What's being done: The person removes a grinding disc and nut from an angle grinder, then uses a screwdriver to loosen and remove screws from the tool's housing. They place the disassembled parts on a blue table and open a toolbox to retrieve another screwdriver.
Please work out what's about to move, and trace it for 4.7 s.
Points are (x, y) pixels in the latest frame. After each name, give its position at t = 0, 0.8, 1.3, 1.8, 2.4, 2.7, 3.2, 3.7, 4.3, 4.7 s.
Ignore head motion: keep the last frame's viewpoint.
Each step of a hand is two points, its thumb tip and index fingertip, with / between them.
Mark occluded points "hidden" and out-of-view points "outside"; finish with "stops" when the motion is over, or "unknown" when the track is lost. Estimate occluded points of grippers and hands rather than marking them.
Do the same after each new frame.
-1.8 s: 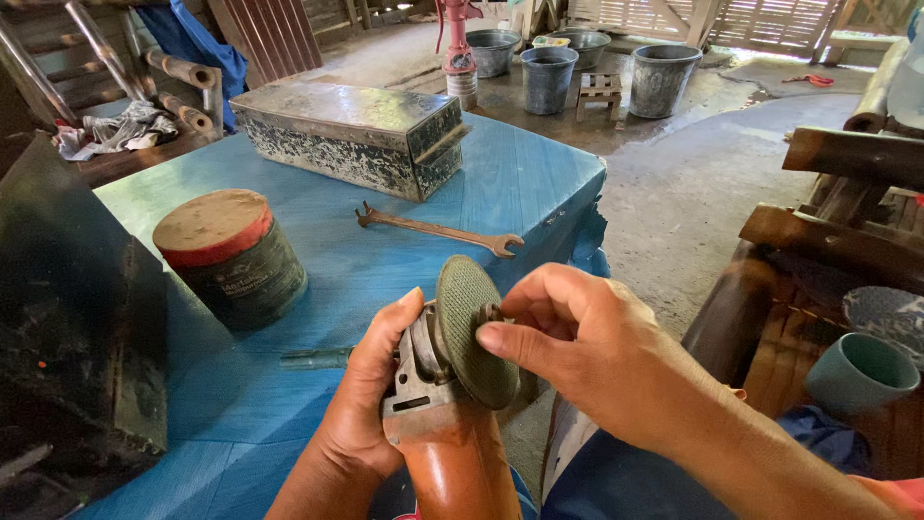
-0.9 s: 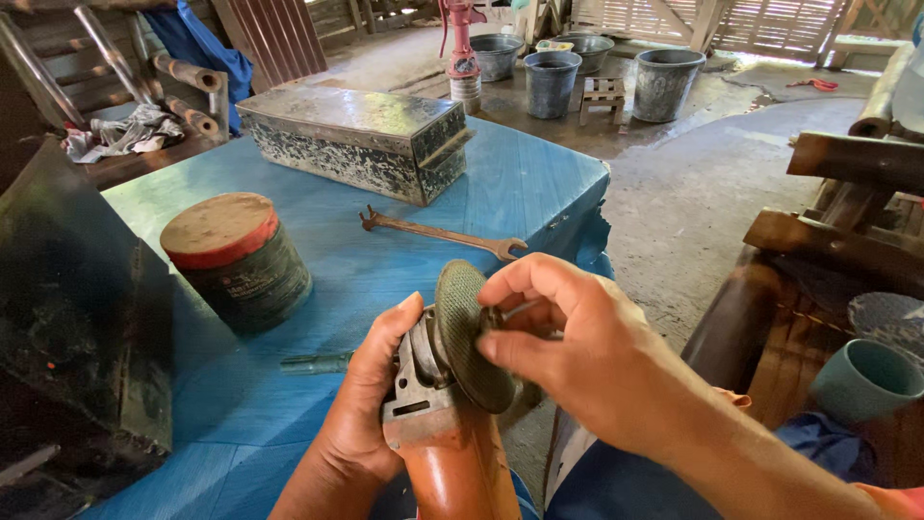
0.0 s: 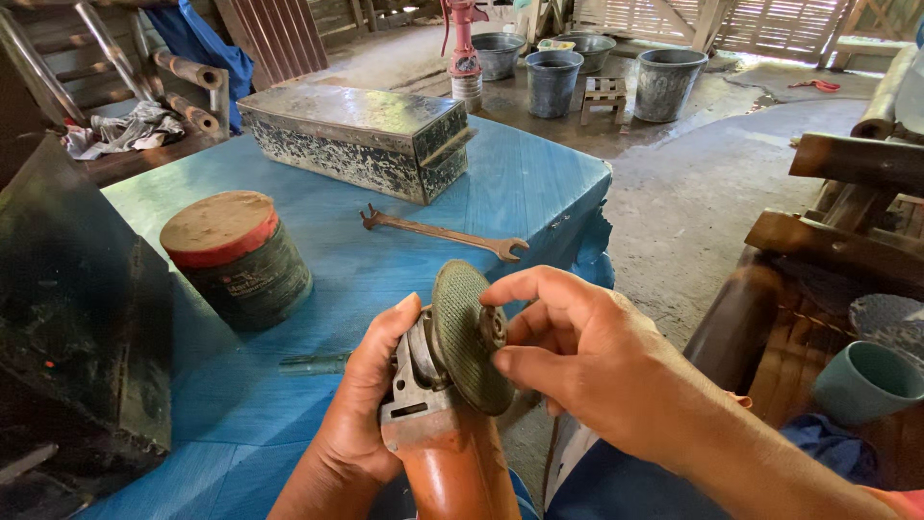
orange angle grinder: (442, 429) (439, 432) (438, 434) (441, 434) (433, 433) (426, 435) (420, 440) (422, 439) (433, 435) (436, 438)
round grinding disc: (469, 337) (468, 338) (470, 338) (473, 338) (525, 302) (468, 254) (394, 260) (502, 205) (507, 211) (507, 211)
lock nut with pin holes: (492, 326) (490, 318) (528, 301) hidden hidden hidden hidden hidden (548, 325) (531, 331)
green-handled screwdriver: (326, 363) (324, 364) (323, 366) (325, 365) (314, 371) (303, 375) (292, 378) (296, 378) (314, 374) (317, 372)
left hand: (405, 299)/(465, 318) (404, 302)/(460, 320) (402, 302)/(461, 320) (405, 300)/(460, 319) (391, 304)/(447, 316) (383, 306)/(439, 314) (378, 308)/(439, 320) (383, 308)/(447, 329) (394, 306)/(450, 326) (400, 306)/(449, 324)
right hand: (490, 356)/(477, 307) (484, 332)/(506, 334) (508, 325)/(518, 284) (508, 301)/(507, 330) (546, 277)/(529, 305) (517, 228)/(512, 244) (443, 237)/(447, 261) (543, 203)/(532, 214) (490, 332)/(486, 313) (465, 363)/(481, 341)

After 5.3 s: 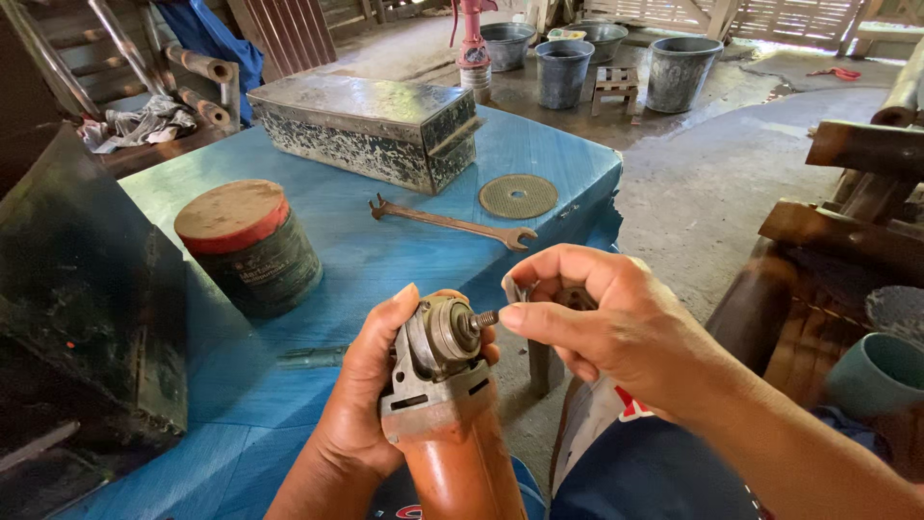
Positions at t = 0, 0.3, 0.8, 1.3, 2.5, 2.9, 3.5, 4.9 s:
orange angle grinder: (443, 419) (442, 417) (442, 418) (437, 420) (433, 425) (437, 423) (444, 417) (474, 397)
lock nut with pin holes: (573, 300) (562, 313) (545, 323) (529, 318) hidden hidden hidden (453, 213)
metal flange washer: (513, 295) (494, 310) (474, 321) (465, 319) (414, 248) (414, 248) (420, 246) (475, 199)
green-handled screwdriver: (326, 357) (322, 357) (316, 357) (301, 363) (266, 382) (275, 378) (301, 361) (331, 334)
left hand: (404, 293)/(459, 304) (403, 290)/(451, 304) (403, 291)/(453, 307) (395, 294)/(445, 309) (389, 293)/(447, 304) (397, 292)/(453, 301) (406, 289)/(461, 306) (381, 267)/(468, 265)
right hand: (512, 313)/(509, 296) (498, 338)/(490, 303) (476, 351)/(476, 313) (463, 345)/(475, 318) (461, 211)/(460, 193) (448, 214)/(448, 185) (420, 253)/(421, 223) (464, 487)/(445, 437)

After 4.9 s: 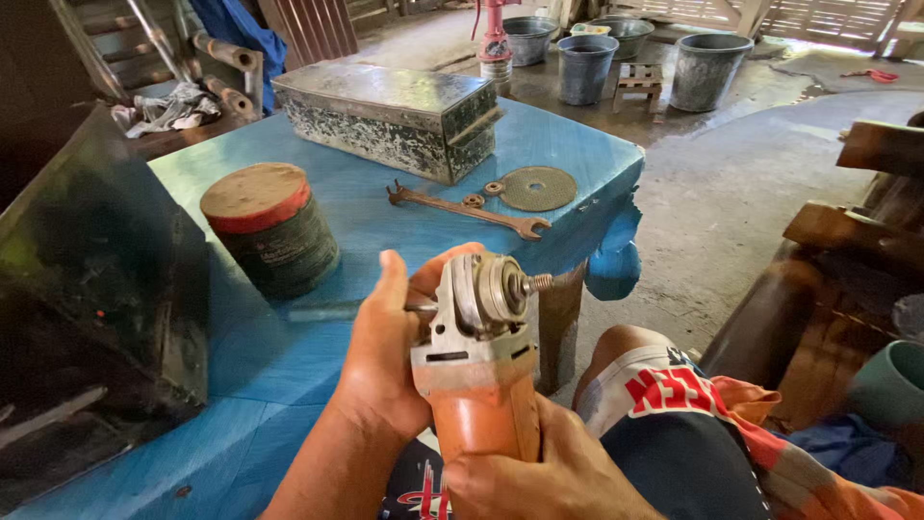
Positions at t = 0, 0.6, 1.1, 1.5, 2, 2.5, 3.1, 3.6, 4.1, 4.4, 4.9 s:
orange angle grinder: (479, 383) (538, 323) (508, 316) (500, 318) (448, 316) (405, 334) (471, 389) (483, 388) (461, 402) (430, 418) (403, 440)
green-handled screwdriver: (344, 309) (406, 216) (365, 213) (365, 241) stops
left hand: (391, 253)/(477, 254) (389, 225)/(409, 253) (371, 238)/(354, 218) (376, 214)/(353, 212) (360, 178)/(464, 203) (327, 200)/(430, 206) (423, 249)/(488, 280) (454, 274)/(516, 293) (439, 295)/(492, 295) (389, 298)/(458, 323) (356, 313)/(413, 330)
right hand: (467, 468)/(450, 421) (511, 382)/(510, 356) (488, 387)/(481, 347) (473, 379)/(477, 356) (419, 395)/(457, 360) (403, 433)/(441, 376) (490, 374)/(547, 351) (497, 329)/(540, 320) (491, 361)/(513, 322) (480, 243)/(479, 266) (370, 259)/(329, 238)

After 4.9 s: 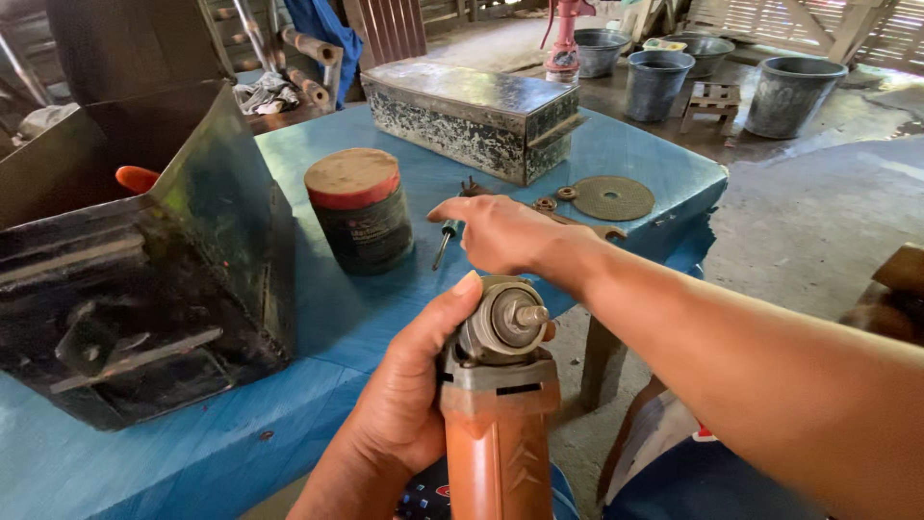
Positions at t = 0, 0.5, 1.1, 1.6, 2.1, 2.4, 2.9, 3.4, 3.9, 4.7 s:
orange angle grinder: (498, 402) (535, 405) (533, 365) (565, 422) (567, 420) (565, 433) (560, 442) (558, 438) (537, 417) (571, 430)
green-handled screwdriver: (446, 235) (552, 246) (762, 267) (729, 433) (724, 456) (727, 452) (725, 479) (713, 472) (673, 437) (693, 451)
left hand: (467, 281)/(515, 304) (482, 293)/(559, 321) (583, 228)/(622, 301) (610, 338)/(626, 407) (606, 355)/(626, 407) (611, 370)/(620, 417) (620, 382)/(612, 434) (615, 375)/(606, 429) (581, 353)/(580, 400) (593, 379)/(579, 421)
right hand: (461, 240)/(425, 217) (465, 116)/(477, 128) (753, 299)/(728, 261) (717, 453)/(695, 408) (729, 459)/(708, 422) (742, 465)/(704, 435) (744, 487)/(714, 467) (740, 481)/(701, 458) (681, 466)/(643, 426) (697, 432)/(667, 432)

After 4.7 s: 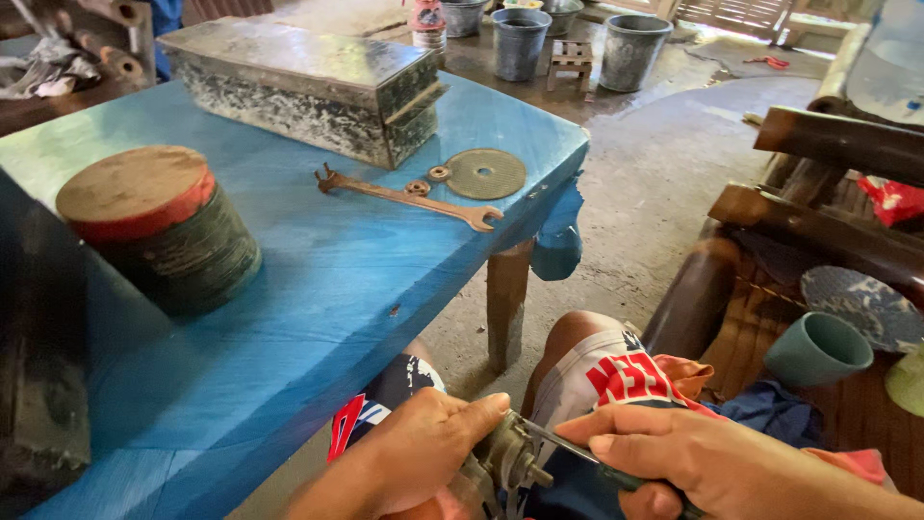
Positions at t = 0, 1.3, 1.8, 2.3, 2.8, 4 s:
orange angle grinder: (479, 474) (422, 457) (486, 471) (500, 478) (469, 462) (429, 471)
green-handled screwdriver: (606, 467) (649, 334) (615, 328) (608, 311) (631, 270) (577, 332)
left hand: (496, 409)/(487, 456) (431, 331)/(478, 411) (480, 330)/(568, 411) (483, 346)/(578, 419) (441, 318)/(549, 378) (387, 393)/(486, 373)
right hand: (609, 451)/(579, 448) (652, 361)/(641, 338) (634, 348)/(609, 305) (640, 341)/(616, 313) (686, 332)/(649, 312) (620, 398)/(594, 360)

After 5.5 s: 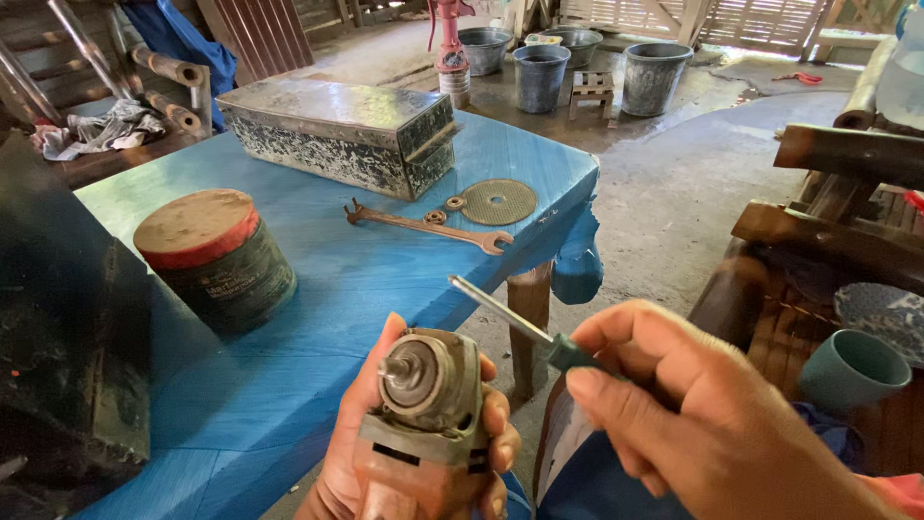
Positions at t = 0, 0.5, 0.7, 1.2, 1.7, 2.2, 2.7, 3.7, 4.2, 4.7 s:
orange angle grinder: (420, 438) (423, 445) (411, 445) (428, 451) (449, 455) (463, 455) (474, 457) (493, 456) stops
green-handled screwdriver: (560, 351) (558, 348) (560, 352) (592, 387) (617, 395) (612, 392) (620, 400) (657, 365) (647, 408) (650, 414)
left hand: (391, 325)/(490, 366) (397, 326)/(497, 387) (389, 333)/(478, 380) (407, 337)/(493, 386) (431, 338)/(500, 407) (447, 351)/(499, 423) (462, 352)/(497, 400) (488, 354)/(516, 406) (470, 353)/(512, 402) (477, 350)/(517, 404)
right hand: (584, 375)/(581, 360) (597, 365)/(594, 355) (600, 372)/(597, 362) (615, 415)/(608, 362) (653, 419)/(643, 377) (643, 415)/(634, 376) (634, 420)/(623, 385) (686, 377)/(681, 358) (674, 420)/(663, 384) (658, 419)/(643, 384)

